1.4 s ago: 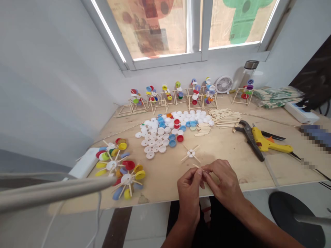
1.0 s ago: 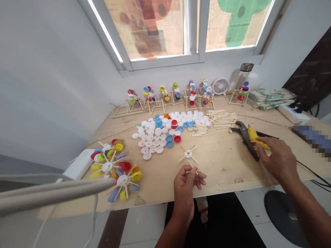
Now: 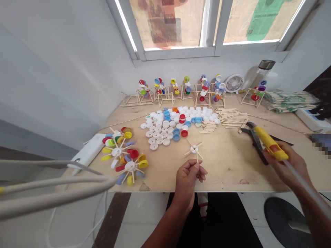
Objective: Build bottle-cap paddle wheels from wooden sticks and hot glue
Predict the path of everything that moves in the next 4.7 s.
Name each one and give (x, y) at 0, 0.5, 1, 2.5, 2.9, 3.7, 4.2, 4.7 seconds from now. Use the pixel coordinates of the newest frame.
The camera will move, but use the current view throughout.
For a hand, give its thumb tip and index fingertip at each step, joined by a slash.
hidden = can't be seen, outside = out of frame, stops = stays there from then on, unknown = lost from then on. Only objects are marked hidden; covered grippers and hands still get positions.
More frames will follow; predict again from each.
yellow hot glue gun: (270, 144) (232, 173) (228, 175) (228, 172) (228, 172) (240, 177) (270, 145) (269, 141)
right hand: (263, 153)/(267, 146) (227, 177)/(228, 180) (222, 178)/(228, 182) (222, 176)/(228, 178) (223, 175)/(228, 177) (231, 178)/(229, 176) (268, 149)/(267, 143) (274, 145)/(269, 140)

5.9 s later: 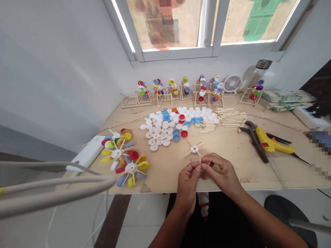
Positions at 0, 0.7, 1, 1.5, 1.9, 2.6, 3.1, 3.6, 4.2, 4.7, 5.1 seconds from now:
short wooden stick: (200, 160) (202, 144) (201, 148) stops
left hand: (203, 166)/(207, 168) (188, 155)/(190, 151) (189, 155)/(193, 151) (188, 155)/(192, 152) (188, 155)/(192, 152) (188, 155)/(192, 152) (188, 155)/(192, 152) (188, 155)/(193, 152) (194, 157)/(197, 150) stops
right hand: (203, 165)/(200, 165) (205, 146)/(205, 147) (204, 150)/(203, 151) (204, 150)/(203, 152) (203, 150)/(203, 152) (204, 150)/(203, 152) (203, 151)/(203, 152) (203, 150)/(203, 152) (207, 147)/(205, 147) (208, 147)/(206, 148) (235, 128)/(238, 120)

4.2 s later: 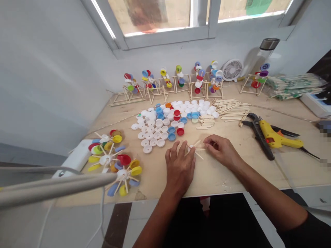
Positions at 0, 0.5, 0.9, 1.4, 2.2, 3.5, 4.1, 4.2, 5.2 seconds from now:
left hand: (192, 159)/(195, 150) (191, 159)/(195, 150) (192, 159)/(196, 150) (192, 159)/(196, 151) (184, 156)/(188, 149) (178, 161)/(179, 163) (182, 151)/(182, 154) stops
right hand: (206, 146)/(204, 146) (208, 146)/(206, 147) (239, 124)/(241, 114) (222, 131)/(218, 126) (219, 133)/(214, 131) (215, 136)/(210, 134) (207, 129)/(204, 129) (206, 129)/(204, 130) (206, 133)/(207, 135)

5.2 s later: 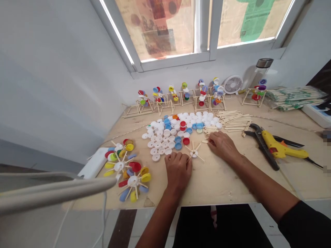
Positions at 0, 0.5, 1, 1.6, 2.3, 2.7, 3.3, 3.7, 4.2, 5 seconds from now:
short wooden stick: hidden hidden (207, 141) (201, 151) stops
left hand: (189, 160)/(189, 163) (190, 160)/(190, 163) (190, 160)/(190, 163) (191, 161)/(190, 163) (191, 160)/(191, 163) (191, 160)/(190, 163) (191, 159)/(192, 154) (194, 161)/(195, 153) (195, 161)/(195, 154) (187, 158)/(191, 151)
right hand: (210, 142)/(211, 144) (212, 147)/(212, 148) (212, 144)/(212, 145) (205, 150)/(205, 153) stops

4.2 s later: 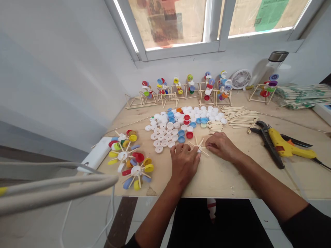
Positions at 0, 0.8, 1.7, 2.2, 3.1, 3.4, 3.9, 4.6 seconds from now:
yellow hot glue gun: (283, 145) (283, 145) (283, 145) (283, 145) (281, 142) (282, 143) (258, 169) (224, 179)
short wooden stick: (204, 147) (204, 146) (202, 145) (205, 154) (196, 162) stops
left hand: (198, 155)/(199, 148) (190, 152)/(195, 145) (194, 151)/(197, 146) (203, 160)/(206, 159) (195, 165)/(197, 161) stops
right hand: (207, 147)/(208, 149) (208, 146)/(209, 148) (207, 145)/(208, 148) (215, 156)/(213, 157) (292, 150)/(288, 139) (282, 152)/(287, 141) (242, 177)/(237, 167) (222, 179)/(219, 178)

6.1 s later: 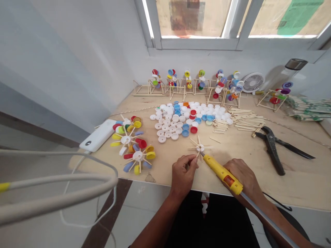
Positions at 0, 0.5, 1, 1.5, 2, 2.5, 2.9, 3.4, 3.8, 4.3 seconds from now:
yellow hot glue gun: (224, 175) (224, 175) (224, 176) (223, 177) (249, 163) (275, 151) (287, 145) (282, 145) (281, 146) (291, 149)
left hand: (196, 160)/(199, 157) (196, 160)/(199, 157) (196, 160)/(199, 157) (196, 160)/(198, 157) (196, 160)/(198, 157) (196, 160)/(197, 158) (196, 160)/(197, 157) (197, 160)/(197, 157) (197, 160)/(198, 157) (204, 161)/(206, 159)
right hand: (223, 174)/(222, 176) (225, 174)/(223, 177) (224, 175)/(223, 178) (225, 175)/(222, 178) (243, 160)/(243, 157) unknown

